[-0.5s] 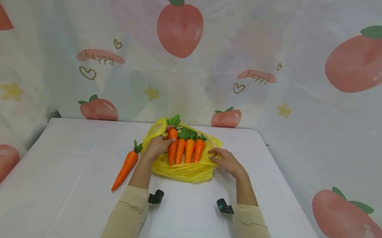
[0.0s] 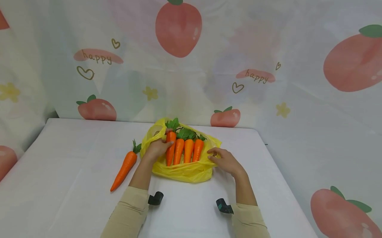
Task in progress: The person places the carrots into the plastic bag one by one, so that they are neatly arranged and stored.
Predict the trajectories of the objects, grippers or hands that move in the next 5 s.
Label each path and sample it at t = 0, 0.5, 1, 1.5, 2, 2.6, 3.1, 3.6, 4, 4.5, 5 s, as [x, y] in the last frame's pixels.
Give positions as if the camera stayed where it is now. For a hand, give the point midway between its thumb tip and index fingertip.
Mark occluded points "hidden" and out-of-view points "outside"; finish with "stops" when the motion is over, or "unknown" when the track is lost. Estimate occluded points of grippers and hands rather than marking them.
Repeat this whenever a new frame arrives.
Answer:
left hand: [179, 139] [179, 139] [179, 139] [179, 140] [179, 140] [179, 141] [179, 140] [183, 140] [184, 143] [185, 152] [176, 157]

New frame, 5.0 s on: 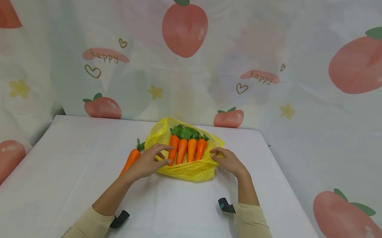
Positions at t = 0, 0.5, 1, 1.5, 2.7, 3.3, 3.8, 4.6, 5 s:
orange carrot with green leaves: [130, 163] [130, 163] [130, 163] [126, 168] [118, 165] [117, 165] [117, 165] [116, 162] [118, 160]
left hand: [179, 156] [164, 160] [153, 159] [145, 155] [133, 151] [133, 153] [132, 152] [131, 149] [133, 146]

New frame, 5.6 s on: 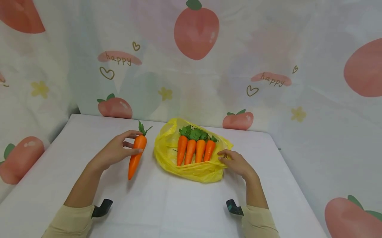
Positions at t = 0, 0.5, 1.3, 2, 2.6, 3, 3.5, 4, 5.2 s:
orange carrot with green leaves: [137, 156] [146, 152] [160, 150] [173, 151] [180, 154] [181, 155] [182, 152] [179, 147] [174, 146]
left hand: [150, 143] [158, 138] [173, 137] [186, 139] [193, 142] [194, 143] [194, 141] [189, 135] [183, 136]

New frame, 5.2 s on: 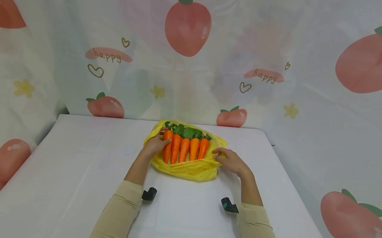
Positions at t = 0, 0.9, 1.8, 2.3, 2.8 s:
left hand: [177, 134] [176, 138] [176, 139] [178, 140] [179, 144]

